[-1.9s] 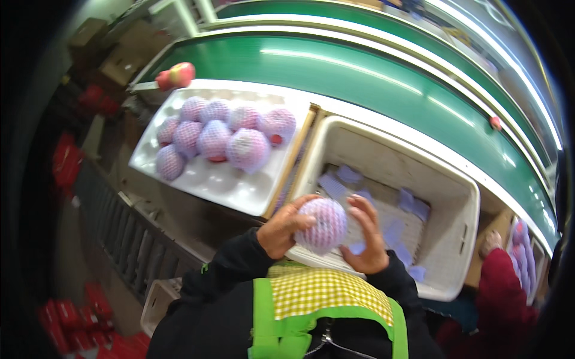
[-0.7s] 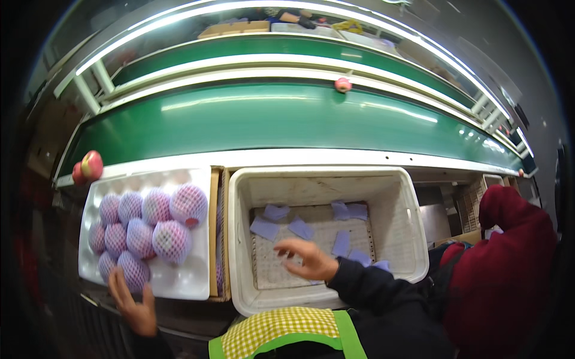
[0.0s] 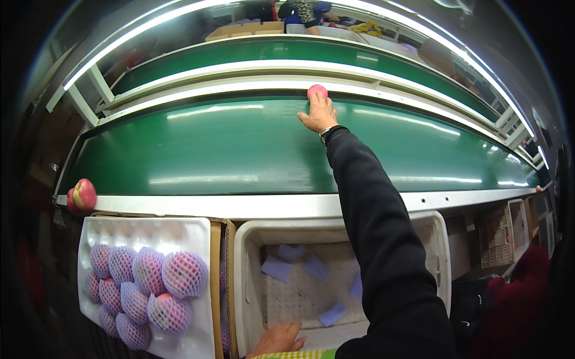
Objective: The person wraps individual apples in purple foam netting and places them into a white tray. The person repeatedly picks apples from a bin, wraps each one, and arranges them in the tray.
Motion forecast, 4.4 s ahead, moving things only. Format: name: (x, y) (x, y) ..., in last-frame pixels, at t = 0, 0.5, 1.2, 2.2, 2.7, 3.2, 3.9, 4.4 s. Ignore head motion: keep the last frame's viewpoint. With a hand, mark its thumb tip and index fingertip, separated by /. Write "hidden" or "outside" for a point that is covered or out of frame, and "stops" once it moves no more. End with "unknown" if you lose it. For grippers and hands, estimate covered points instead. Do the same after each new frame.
pinkish-red apple: (317, 92) (304, 92) (293, 333) (290, 336) (298, 351) (287, 342) (291, 337) (279, 314)
purple foam net: (316, 267) (316, 267) (316, 267) (302, 308) (294, 314) (307, 305) (286, 294) (302, 305)
left hand: (304, 339)/(298, 325) (307, 346)/(299, 328) (280, 315)/(297, 313) (291, 312)/(295, 305) (307, 327)/(309, 321) (289, 313)/(294, 318) (296, 313)/(292, 315) (263, 298)/(273, 293)
right hand: (299, 114)/(311, 93) (284, 101)/(295, 92) (305, 263)/(308, 258) (313, 318)/(309, 310) (301, 314)/(299, 315) (288, 341)/(292, 330) (296, 300)/(283, 301) (298, 315)/(286, 307)

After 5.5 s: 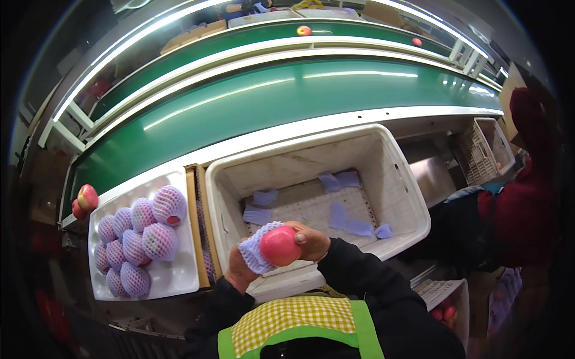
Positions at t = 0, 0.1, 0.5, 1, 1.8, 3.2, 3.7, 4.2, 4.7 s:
pinkish-red apple: (279, 246) (279, 245) (270, 228) (272, 218) (267, 228) (156, 274) stops
purple foam net: (256, 250) (255, 250) (250, 230) (270, 217) (268, 230) (156, 274) stops
purple foam net: (338, 215) (338, 215) (338, 215) (338, 215) (338, 215) (338, 215) (338, 215) (338, 215) (327, 221)
purple foam net: (358, 227) (358, 227) (358, 227) (358, 227) (358, 227) (358, 227) (358, 227) (358, 227) (320, 237)
left hand: (261, 243)/(276, 233) (247, 242)/(264, 232) (238, 230)/(235, 230) (252, 232)/(249, 218) (274, 241)/(249, 209) (172, 282)/(143, 261) (167, 281)/(137, 264) (301, 255)/(299, 243) (292, 273)/(290, 262)
right hand: (299, 237)/(264, 236) (300, 236)/(263, 236) (280, 230)/(261, 217) (270, 234)/(281, 198) (276, 237)/(270, 209) (274, 252)/(265, 235) (278, 245)/(275, 230) (311, 224)/(314, 216) (319, 245)/(318, 226)

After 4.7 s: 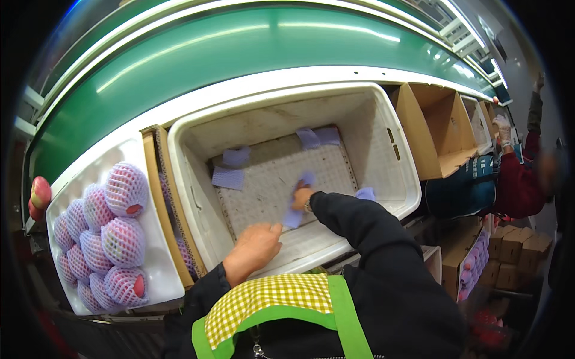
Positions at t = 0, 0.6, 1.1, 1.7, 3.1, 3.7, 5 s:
purple foam net: (305, 180) (294, 194) (294, 194) hidden hidden hidden hidden
purple foam net: (308, 138) (308, 138) (308, 138) (233, 201) hidden hidden hidden
purple foam net: (236, 156) (236, 156) (236, 156) (236, 156) (236, 156) (244, 178) hidden
left hand: (279, 246)/(275, 233) (276, 242)/(273, 227) (273, 242)/(270, 227) (273, 239)/(268, 225) (272, 233)/(267, 221) (270, 233)/(263, 224) (293, 256)/(293, 246)
right hand: (296, 205)/(293, 184) (355, 204)/(352, 196) (321, 143)/(330, 132) (243, 210)/(235, 200) (253, 225)/(251, 214) (249, 182)/(249, 167) (355, 206)/(358, 201)

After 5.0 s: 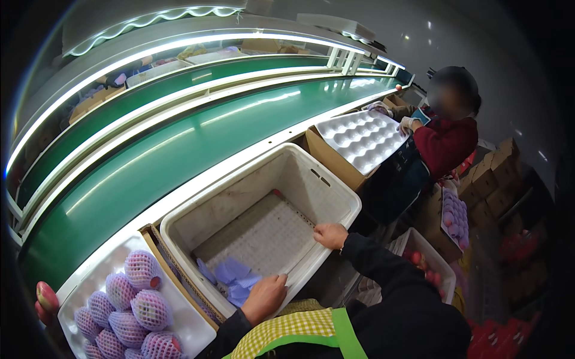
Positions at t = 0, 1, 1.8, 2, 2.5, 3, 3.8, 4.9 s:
left hand: (287, 289)/(282, 282) (297, 301)/(293, 290) (274, 304)/(268, 301) (273, 303)/(268, 300) (270, 305)/(267, 296) unknown
right hand: (315, 236)/(317, 232) (320, 228)/(321, 226) (249, 288)/(243, 273) (254, 286)/(239, 269) (235, 269)/(225, 257) (263, 261)/(255, 250) (261, 282)/(263, 274) (257, 260)/(259, 246)

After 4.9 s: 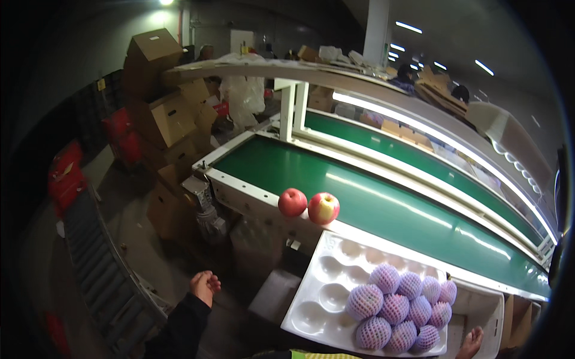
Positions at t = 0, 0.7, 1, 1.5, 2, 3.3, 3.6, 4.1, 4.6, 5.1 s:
red apple: (292, 203) (292, 203) (298, 203) (265, 196) (268, 249) outside (420, 355) outside hidden (499, 357)
red and yellow apple: (323, 208) (323, 208) (323, 208) (323, 208) (323, 208) (318, 204) (314, 202) (402, 222) (491, 335) outside
left hand: (209, 273)/(210, 273) (278, 218)/(271, 189) (301, 217)/(296, 184) (248, 184)/(275, 193) (234, 230)/(270, 234) (318, 211)/(309, 186) (314, 201)/(309, 185) (404, 244)/(405, 223) (489, 327)/(497, 298) outside/(503, 335)
right hand: (470, 337)/(476, 332) (455, 341)/(465, 330) (450, 351)/(461, 340) (451, 332)/(461, 320) (340, 285)/(349, 246) outside/(423, 344) outside/(425, 342) outside/(465, 348) unknown

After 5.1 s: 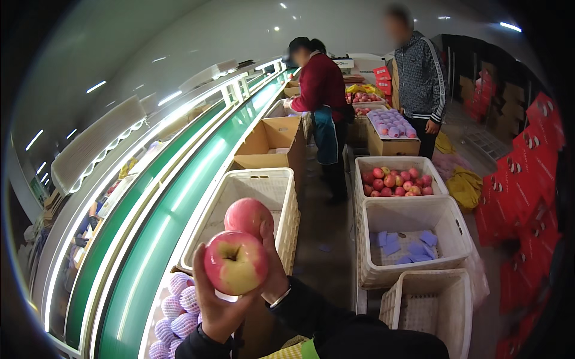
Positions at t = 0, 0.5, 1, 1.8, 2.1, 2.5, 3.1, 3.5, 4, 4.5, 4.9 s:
red apple: (249, 220) (245, 235) (279, 230) (313, 232) (318, 228) (320, 231) (315, 231) (318, 229) (313, 221) (301, 225) (292, 231)
red and yellow apple: (236, 262) (241, 262) (278, 255) (321, 252) (326, 250) (323, 256) (316, 256) (315, 255) (312, 245) (302, 251) (296, 258)
left hand: (259, 288)/(199, 247) (255, 287)/(208, 247) (239, 323)/(223, 293) (386, 354)/(381, 342) (385, 356)/(377, 347) unknown
right hand: (270, 226)/(233, 228) (269, 234)/(240, 236) (295, 230)/(275, 232) (324, 230)/(310, 231) (330, 233)/(316, 232) (331, 233)/(320, 235) (325, 231)/(313, 234) (332, 229)/(313, 232) (329, 221)/(309, 223) (316, 224)/(296, 226) (307, 229)/(288, 233)

